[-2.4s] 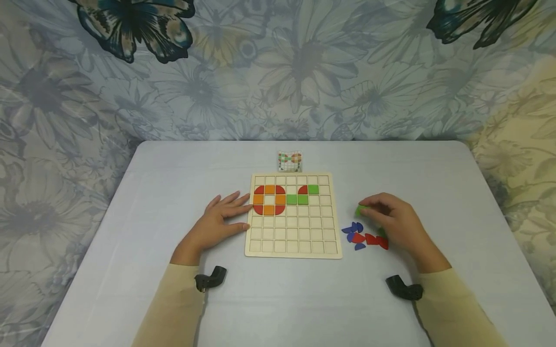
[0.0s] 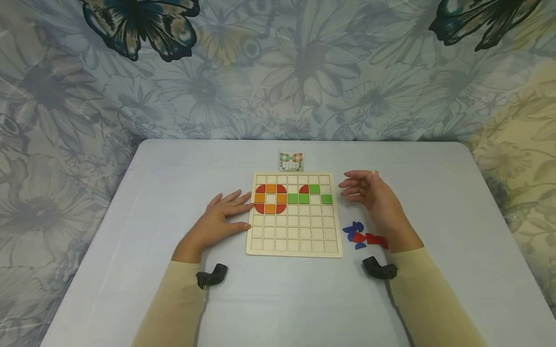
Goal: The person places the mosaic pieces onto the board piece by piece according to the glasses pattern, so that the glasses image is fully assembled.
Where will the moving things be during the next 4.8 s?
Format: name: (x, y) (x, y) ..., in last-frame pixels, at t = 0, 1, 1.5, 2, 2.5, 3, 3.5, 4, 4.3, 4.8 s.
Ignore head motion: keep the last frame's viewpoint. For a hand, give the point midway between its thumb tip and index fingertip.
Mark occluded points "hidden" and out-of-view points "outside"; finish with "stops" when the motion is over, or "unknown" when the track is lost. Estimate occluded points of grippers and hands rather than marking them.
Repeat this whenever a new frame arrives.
green square tile: (385, 230) (385, 230) (385, 230) (387, 231) (384, 228) (372, 219) (353, 211) (326, 206) (317, 207) (316, 209)
right hand: (363, 173) (402, 202) (393, 229) (397, 232) (393, 228) (382, 217) (362, 207) (336, 204) (328, 205) (327, 204)

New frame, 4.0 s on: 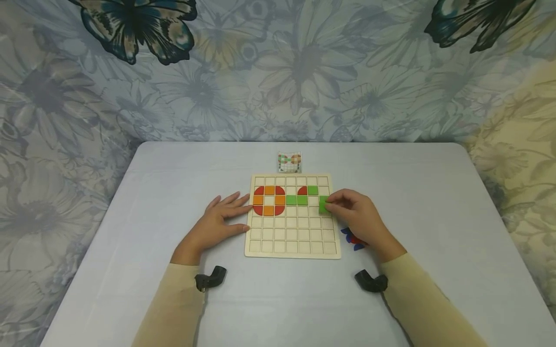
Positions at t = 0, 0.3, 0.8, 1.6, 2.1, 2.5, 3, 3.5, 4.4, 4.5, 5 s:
red quarter-circle tile: (369, 239) (369, 239) (369, 239) (369, 239) (369, 239) (369, 239) (369, 239) (369, 237) (369, 232) (371, 231) (373, 216)
right hand: (334, 205) (326, 206) (326, 205) (346, 187) (379, 192) (400, 204) (368, 232) (376, 241) (372, 234) (374, 233) (376, 219)

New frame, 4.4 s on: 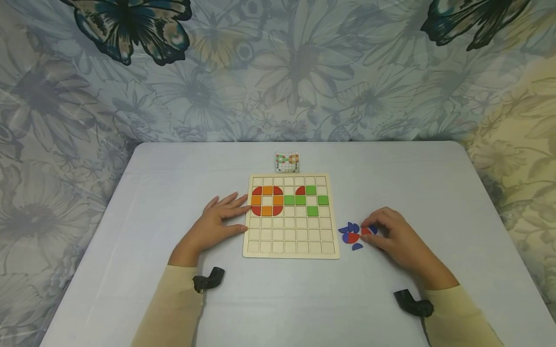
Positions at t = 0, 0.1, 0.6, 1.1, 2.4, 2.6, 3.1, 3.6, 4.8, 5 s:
red quarter-circle tile: (367, 231) (369, 230) (371, 215) (351, 206) (321, 190) stops
right hand: (370, 233) (372, 233) (374, 218) (358, 205) (331, 185) (331, 185) (340, 178) (366, 186) (361, 237) (361, 239)

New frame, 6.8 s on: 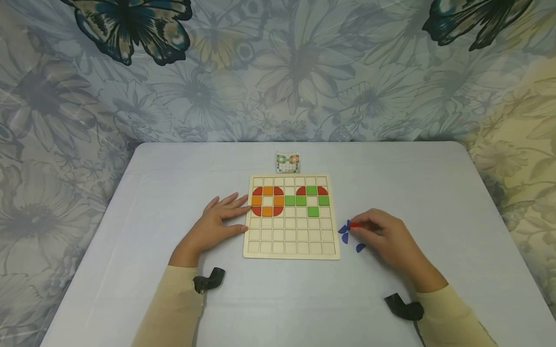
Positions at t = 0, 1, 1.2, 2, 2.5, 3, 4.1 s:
red quarter-circle tile: (355, 225) (303, 210) stops
right hand: (359, 229) (314, 209) (311, 210) (309, 210) (313, 199) (348, 192) (391, 242)

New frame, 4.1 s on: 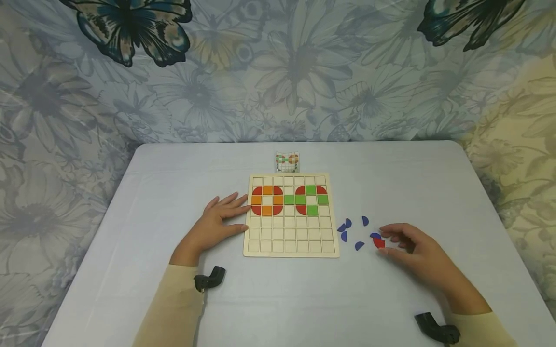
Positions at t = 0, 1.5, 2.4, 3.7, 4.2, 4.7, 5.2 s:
red quarter-circle tile: (379, 243) (379, 234) (339, 211) (323, 209) stops
right hand: (390, 240) (384, 237) (347, 211) (334, 203) (350, 195) (380, 200) (372, 219)

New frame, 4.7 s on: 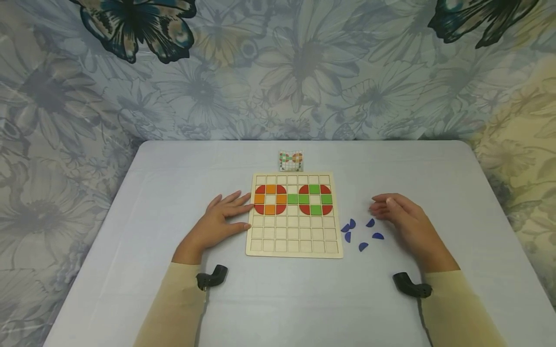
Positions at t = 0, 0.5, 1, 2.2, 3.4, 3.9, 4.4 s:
blue semicircle tile: (371, 223) (371, 223) (372, 219) (313, 218) (261, 219) stops
right hand: (385, 201) (377, 220) (381, 222) (319, 223) (266, 222) stops

